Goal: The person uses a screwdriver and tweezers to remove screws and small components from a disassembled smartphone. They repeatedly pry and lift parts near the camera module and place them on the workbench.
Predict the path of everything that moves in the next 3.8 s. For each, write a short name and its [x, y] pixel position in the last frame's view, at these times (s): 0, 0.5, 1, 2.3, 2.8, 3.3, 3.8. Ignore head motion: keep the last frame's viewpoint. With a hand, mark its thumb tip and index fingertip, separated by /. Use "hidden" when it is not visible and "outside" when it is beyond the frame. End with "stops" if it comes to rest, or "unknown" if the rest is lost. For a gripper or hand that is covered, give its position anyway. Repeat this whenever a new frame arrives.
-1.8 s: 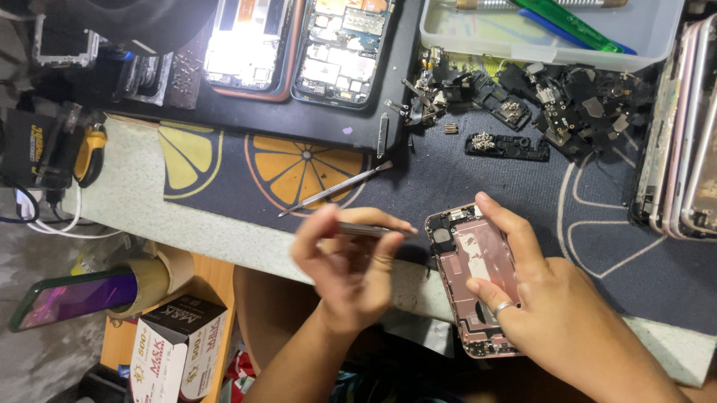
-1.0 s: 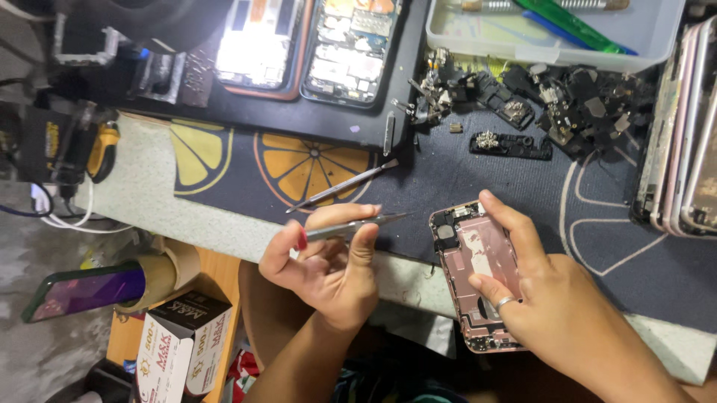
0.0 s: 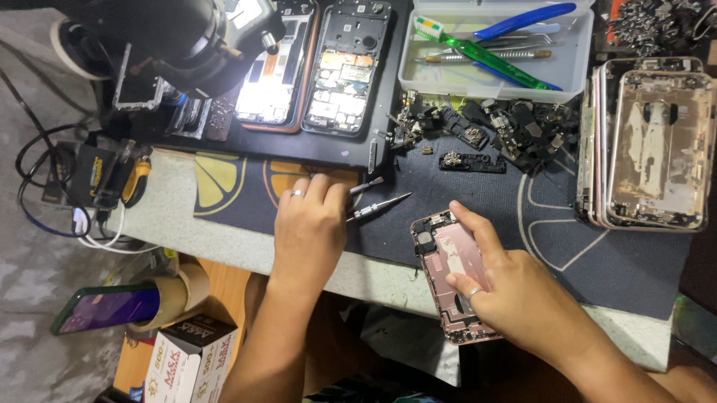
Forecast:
thin double-ended metal pry tool: [348, 193] [331, 212] [332, 267] [374, 289] [368, 287] stops
rose-gold opened phone housing: [457, 276] [457, 276] [452, 276] [440, 281] stops
left hand: [336, 203]/[344, 196] [327, 235]/[315, 221] [381, 266]/[381, 241] [393, 264]/[389, 257] [392, 259]/[384, 261] stops
right hand: [448, 276]/[458, 198] [447, 276]/[456, 198] [441, 274]/[453, 200] [432, 279]/[453, 215] stops

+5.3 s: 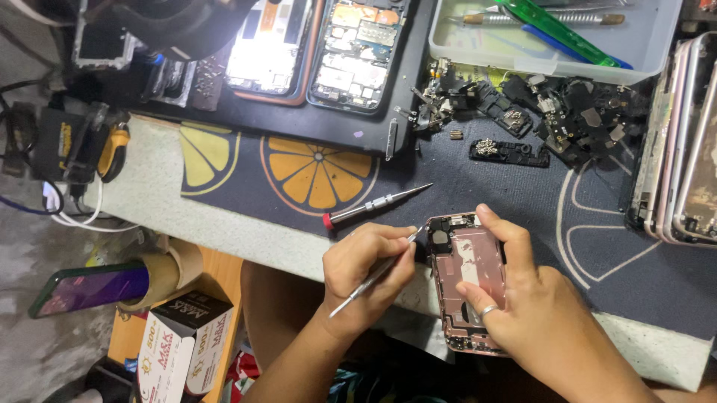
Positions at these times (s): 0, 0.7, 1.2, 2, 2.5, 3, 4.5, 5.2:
thin double-ended metal pry tool: [376, 272] [388, 296] [396, 296] [397, 299] [399, 285] [370, 281] [363, 252] [362, 277]
left hand: [414, 248]/[399, 246] [421, 261]/[411, 263] [422, 261]/[416, 259] [424, 264]/[421, 255] [424, 272]/[425, 252] [407, 250]/[394, 249] [406, 235]/[398, 237] [403, 270]/[403, 262]
right hand: [467, 287]/[492, 208] [465, 278]/[496, 201] [461, 277]/[493, 204] [455, 278]/[485, 198] [463, 273]/[492, 197] [452, 275]/[485, 197] [453, 274]/[490, 197] [463, 275]/[467, 205]

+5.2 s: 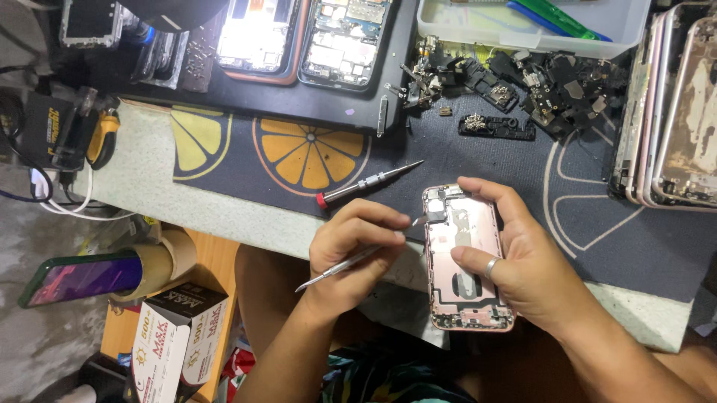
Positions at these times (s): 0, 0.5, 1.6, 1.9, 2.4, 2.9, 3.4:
thin double-ended metal pry tool: [357, 257] [380, 281] [407, 290] [399, 285] [405, 289] [376, 272] [406, 278]
rose-gold opened phone housing: [466, 257] [468, 259] [469, 261] [469, 259] [468, 259] [461, 242] [457, 250]
left hand: [398, 249]/[398, 241] [417, 270]/[406, 269] [424, 279]/[425, 258] [420, 272]/[423, 255] [426, 274]/[426, 261] [397, 239]/[402, 223] [426, 238]/[416, 234]
right hand: [457, 253]/[459, 186] [455, 255]/[460, 183] [458, 261]/[468, 190] [459, 259]/[469, 189] [456, 259]/[466, 190] [463, 259]/[479, 186] [438, 257]/[446, 220]

